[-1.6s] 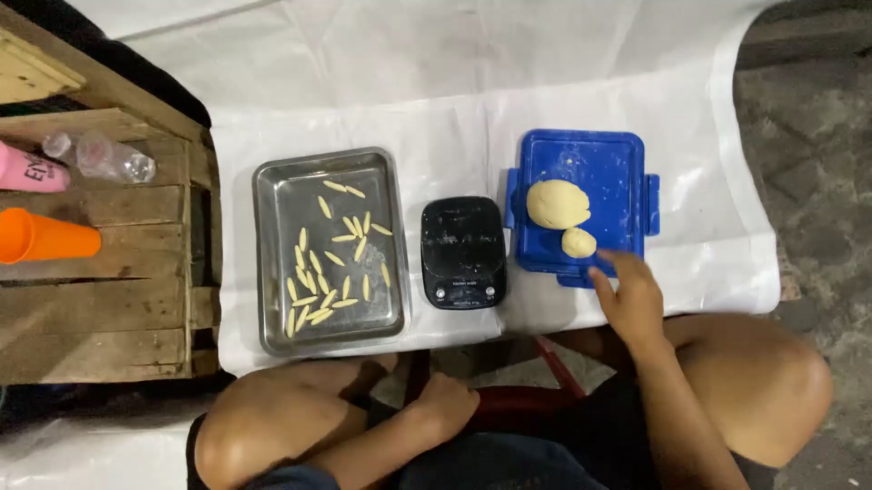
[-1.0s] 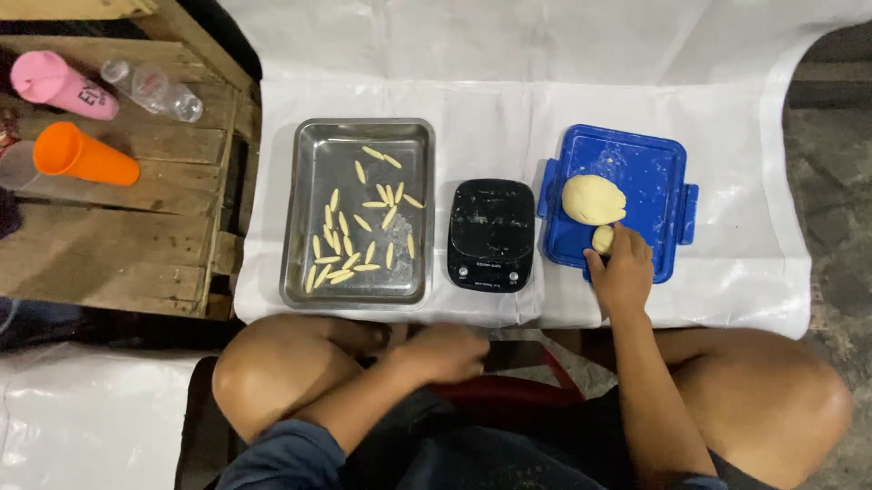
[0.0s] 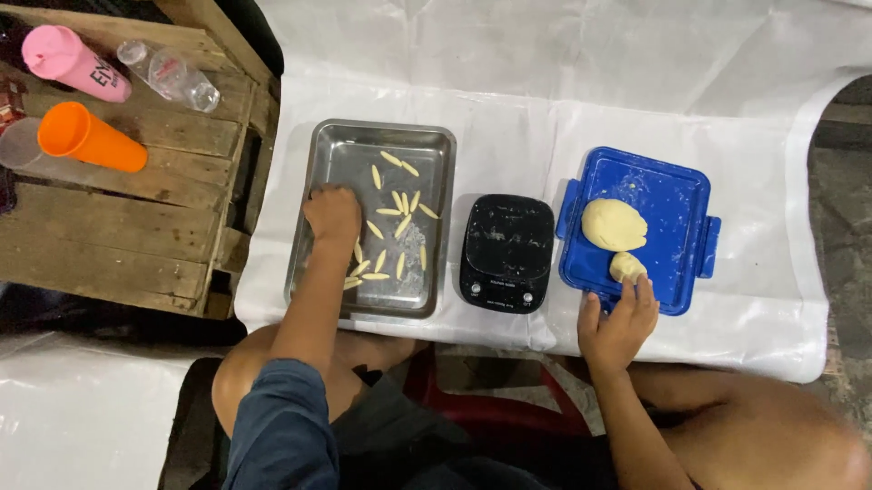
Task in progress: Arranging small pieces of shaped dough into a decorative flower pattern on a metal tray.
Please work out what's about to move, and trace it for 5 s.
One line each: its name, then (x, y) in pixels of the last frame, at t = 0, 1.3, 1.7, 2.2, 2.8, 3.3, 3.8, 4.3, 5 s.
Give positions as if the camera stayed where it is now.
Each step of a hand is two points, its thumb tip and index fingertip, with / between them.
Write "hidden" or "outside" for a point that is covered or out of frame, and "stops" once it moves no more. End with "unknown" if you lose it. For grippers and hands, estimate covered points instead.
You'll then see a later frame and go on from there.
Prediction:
small tapered dough piece: (391, 158) (391, 158) (395, 152) (399, 144) (437, 143) stops
small tapered dough piece: (410, 169) (410, 169) (410, 169) (410, 169) (413, 170) (416, 171) (422, 146) (431, 145) (431, 147)
left hand: (347, 202)/(340, 209) (435, 157)/(434, 148) (395, 161)/(387, 162) (400, 158)/(393, 162) (435, 152)/(433, 155) (413, 166)/(400, 175) (425, 157)/(419, 163) (425, 154)/(422, 156) (385, 176)/(376, 177)

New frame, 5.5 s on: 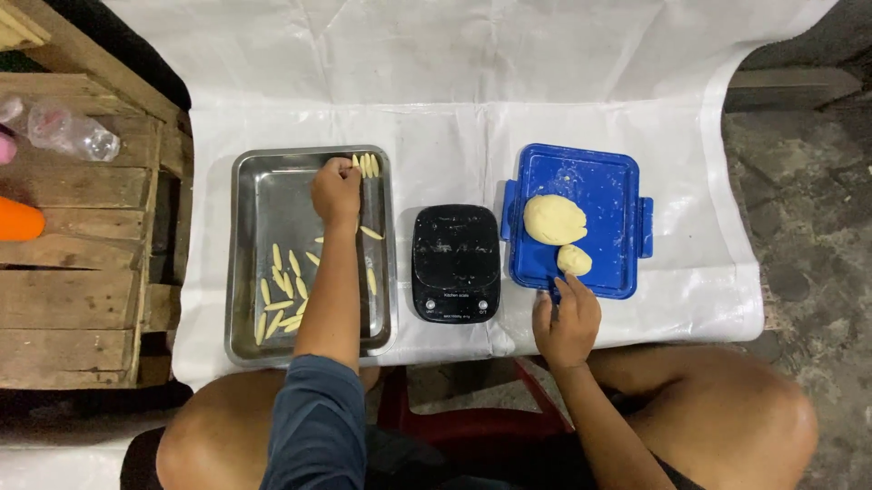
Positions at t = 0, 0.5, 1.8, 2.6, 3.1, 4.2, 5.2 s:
small tapered dough piece: (332, 240) (332, 240) (347, 166) stops
small tapered dough piece: (338, 227) (338, 227) (338, 227) hidden hidden (345, 164) (347, 168)
left hand: (357, 171)/(352, 168) (328, 185)/(326, 185) (350, 172)/(345, 172) (337, 239)/(345, 225) (331, 243)/(331, 242) (349, 172)/(341, 165) (323, 244)/(326, 238)

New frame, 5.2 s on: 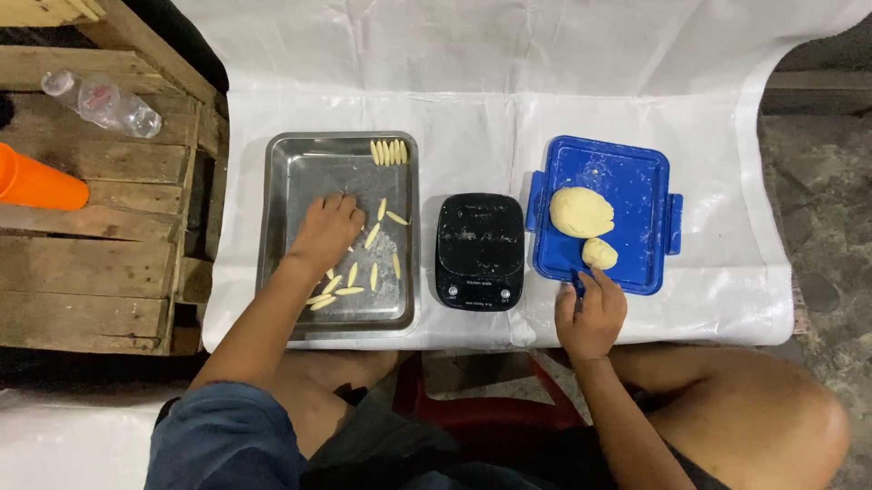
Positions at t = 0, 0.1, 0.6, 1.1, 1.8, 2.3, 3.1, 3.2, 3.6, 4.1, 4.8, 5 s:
small tapered dough piece: (305, 235) (305, 235) (305, 235) (305, 235) (305, 235) (325, 203) (359, 149) stops
small tapered dough piece: (381, 208) (381, 208) (381, 208) (381, 208) (381, 208) (381, 208) (381, 208) (381, 208) (381, 208) (381, 208) (356, 169) (349, 148)
left hand: (348, 225)/(352, 219) (356, 225)/(360, 218) (359, 169)/(354, 171) (366, 159)/(365, 156) (303, 216)/(289, 220) (307, 241)/(302, 250) (362, 160)/(357, 158) (362, 159)/(358, 156) (351, 179)/(351, 173) (381, 214)/(374, 208) (357, 177)/(352, 179) (350, 158)/(345, 160)

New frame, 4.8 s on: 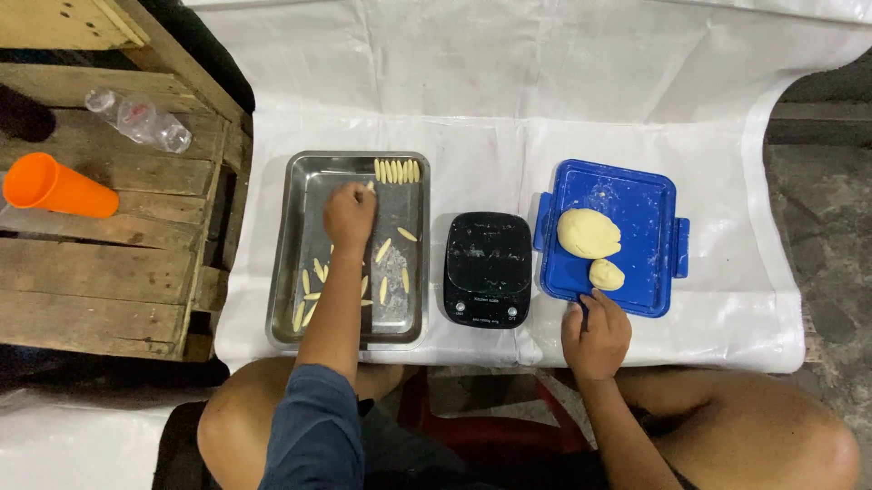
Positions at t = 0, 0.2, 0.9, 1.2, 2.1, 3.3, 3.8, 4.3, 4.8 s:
small tapered dough piece: (369, 186) (363, 167) (371, 168) stops
small tapered dough piece: (407, 234) (407, 234) (407, 234) (407, 234) (351, 174) (366, 164) (368, 162) (367, 169) (367, 169)
left hand: (370, 194)/(365, 196) (365, 177)/(360, 178) (370, 179)/(364, 167) (381, 198)/(384, 189) (352, 177)/(349, 177) (375, 178)/(368, 181) (376, 164)/(362, 188) (392, 252)/(385, 233) (382, 272)/(375, 260)

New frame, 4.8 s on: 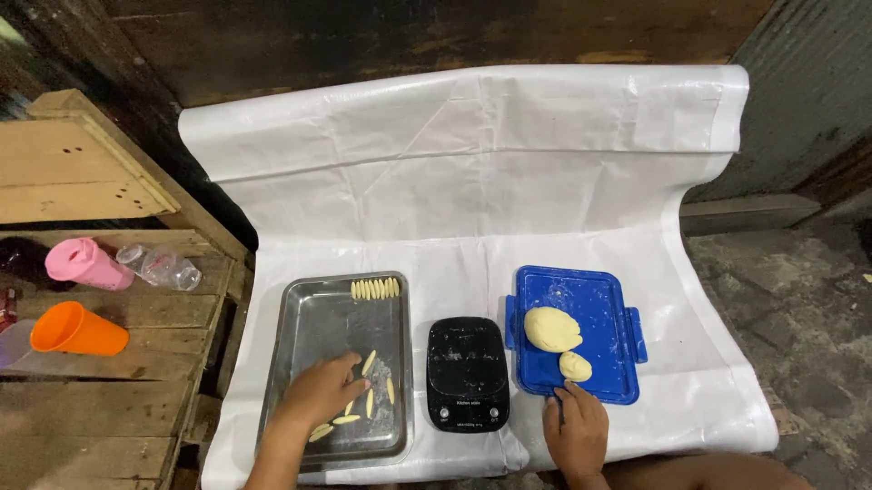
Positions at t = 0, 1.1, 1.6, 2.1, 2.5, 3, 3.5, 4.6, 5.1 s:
small tapered dough piece: (369, 362) (369, 362) (378, 363) (342, 295) (346, 289) stops
small tapered dough piece: (344, 373) (344, 373) (344, 373) (344, 373) (344, 373) (344, 373) (344, 373) (344, 289) (345, 291)
left hand: (366, 383)/(360, 373) (362, 399)/(356, 391) (370, 366)/(368, 367) (342, 304)/(338, 301) (347, 297)/(342, 295) (344, 300)/(340, 292) (343, 377)/(346, 370) (347, 290)/(337, 290) (329, 335)/(328, 333)

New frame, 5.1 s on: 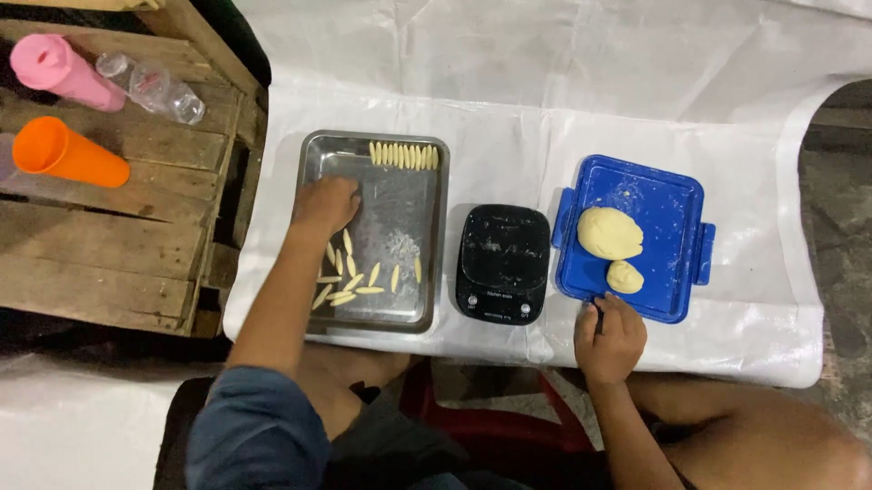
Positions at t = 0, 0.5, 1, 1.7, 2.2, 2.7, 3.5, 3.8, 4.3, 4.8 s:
small tapered dough piece: (347, 241) (347, 241) (347, 241) (353, 242) (361, 232) (363, 146) stops
left hand: (354, 201)/(352, 198) (329, 252)/(322, 265) (338, 248)/(334, 249) (359, 242)/(347, 236) (363, 237)/(353, 233) (364, 155)/(359, 154) (363, 158)/(358, 149) (358, 160)/(353, 147) (392, 255)/(386, 255) (290, 277)/(284, 265)
right hand: (595, 303)/(596, 303) (594, 305)/(596, 304) (595, 306)/(596, 305) (595, 307)/(597, 304) (594, 304)/(598, 304) (595, 302)/(597, 300) (594, 299)/(595, 299) (593, 299)/(595, 299) (594, 300)/(597, 300) (563, 301)/(573, 288)

